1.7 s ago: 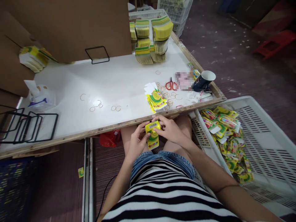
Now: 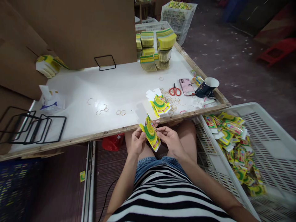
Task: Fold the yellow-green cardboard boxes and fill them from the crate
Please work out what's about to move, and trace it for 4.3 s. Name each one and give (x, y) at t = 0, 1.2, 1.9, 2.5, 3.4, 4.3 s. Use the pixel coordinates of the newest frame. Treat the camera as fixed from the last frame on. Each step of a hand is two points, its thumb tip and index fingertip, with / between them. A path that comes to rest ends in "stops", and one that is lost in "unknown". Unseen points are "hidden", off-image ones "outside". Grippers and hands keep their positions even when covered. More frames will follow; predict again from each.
yellow-green cardboard box: (150, 133) (157, 145) (156, 140) hidden hidden hidden
yellow-green cardboard box: (160, 104) (160, 104) (160, 104) (160, 104) (151, 131) (157, 142)
left hand: (145, 132)/(149, 126) (155, 144)/(149, 126) (155, 139)/(152, 127) (153, 132)/(151, 129) (145, 132)/(149, 127) (153, 140)/(147, 126)
right hand: (155, 133)/(155, 131) (159, 131)/(160, 136) (157, 132)/(155, 128) (186, 108)/(187, 106) (156, 131)/(156, 130) (158, 129)/(156, 130)

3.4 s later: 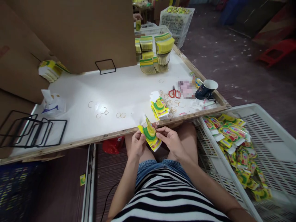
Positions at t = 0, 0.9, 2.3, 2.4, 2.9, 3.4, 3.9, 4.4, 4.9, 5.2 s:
yellow-green cardboard box: (150, 134) (156, 145) hidden hidden hidden hidden hidden hidden hidden hidden
yellow-green cardboard box: (160, 106) (160, 106) (160, 106) (160, 106) (161, 104) (148, 135) (149, 134) (155, 144) stops
left hand: (144, 135)/(148, 130) (153, 143)/(147, 129) (156, 137)/(155, 128) (158, 139)/(156, 130) (146, 134)/(145, 128) (144, 134)/(148, 129) (148, 133)/(136, 123) (154, 143)/(146, 126) (155, 140)/(153, 129) (155, 141)/(152, 130)
right hand: (155, 134)/(155, 132) (157, 132)/(155, 132) (186, 110)/(190, 106) (169, 109)/(174, 105) (166, 110)/(169, 111) (154, 135)/(155, 134) (154, 136)/(154, 132) (157, 131)/(157, 132) (157, 136)/(154, 129) (156, 133)/(154, 130)

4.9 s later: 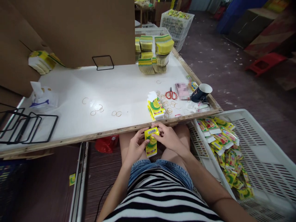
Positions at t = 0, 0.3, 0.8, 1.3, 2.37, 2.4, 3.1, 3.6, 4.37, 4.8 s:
yellow-green cardboard box: (156, 106) (156, 106) (156, 106) (155, 106) (145, 137) (145, 137) (151, 147) (152, 144) (157, 144) hidden
left hand: (150, 140)/(148, 129) (151, 140)/(148, 130) (153, 137)/(151, 127) (144, 136)/(142, 129) (140, 135)/(143, 130) (140, 134)/(143, 130) (147, 145)/(144, 132) (149, 143)/(147, 131) (154, 142)/(152, 130) (151, 138)/(149, 129)
right hand: (152, 136)/(150, 129) (152, 133)/(150, 130) (173, 111)/(177, 107) (158, 112)/(162, 108) (149, 138)/(149, 137) (149, 138)/(149, 137) (154, 135)/(150, 132) (159, 129)/(154, 126) (162, 132)/(157, 130) (162, 110)/(167, 106)

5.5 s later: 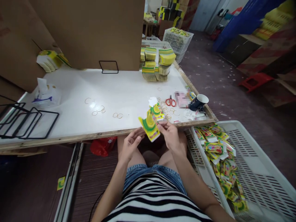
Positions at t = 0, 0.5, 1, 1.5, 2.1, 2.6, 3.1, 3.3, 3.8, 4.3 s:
yellow-green cardboard box: (150, 126) (147, 140) (148, 139) (151, 150) (151, 144) (152, 146) (231, 142) hidden hidden hidden
yellow-green cardboard box: (157, 110) (157, 110) (157, 110) (157, 110) (157, 110) (157, 110) (157, 110) (157, 110) (154, 116) (150, 134)
left hand: (141, 138)/(142, 130) (142, 137)/(145, 133) (146, 140)/(138, 126) (149, 149)/(147, 135) (149, 143)/(147, 132) (150, 144)/(148, 132) (151, 139)/(149, 129) (151, 140)/(149, 132) (144, 135)/(143, 128) (147, 136)/(149, 130)
right hand: (157, 124)/(159, 125) (150, 141)/(150, 139) (151, 139)/(152, 128) (156, 138)/(154, 143) (156, 135)/(151, 134) (151, 137)/(150, 132) (190, 122)/(197, 118) (164, 115)/(169, 112) (160, 119)/(161, 119) (153, 137)/(153, 135)

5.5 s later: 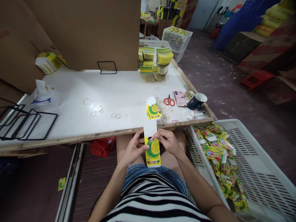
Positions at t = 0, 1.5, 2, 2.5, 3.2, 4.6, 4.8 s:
yellow-green cardboard box: (154, 110) (154, 110) (152, 111) (153, 111) (142, 136) (148, 151) (148, 152)
left hand: (150, 146)/(146, 130) (153, 138)/(150, 128) (145, 138)/(143, 131) (146, 137)/(145, 131) (137, 138)/(141, 128) (146, 149)/(143, 139) (147, 149)/(145, 140)
right hand: (156, 135)/(151, 140) (184, 118)/(186, 114) (152, 119)/(154, 115) (157, 117)/(160, 112) (150, 136)/(151, 134) (153, 139)/(149, 137) (153, 138)/(151, 141)

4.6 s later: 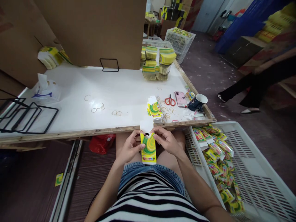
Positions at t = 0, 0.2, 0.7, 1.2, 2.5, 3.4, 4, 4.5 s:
yellow-green cardboard box: (154, 109) (154, 109) (154, 109) (154, 109) (154, 109) (155, 110) (153, 135) (151, 136)
left hand: (147, 146)/(143, 136) (147, 146)/(145, 137) (148, 142)/(147, 131) (148, 141)/(146, 129) (155, 134)/(155, 129) (150, 134)/(149, 130) (148, 134)/(155, 130) (150, 134)/(150, 130)
right hand: (153, 136)/(150, 135) (154, 135)/(151, 138) (159, 127)/(156, 124) (149, 136)/(147, 129) (173, 116)/(173, 112) (155, 119)/(156, 117) (152, 154)/(150, 153) (154, 136)/(153, 136)

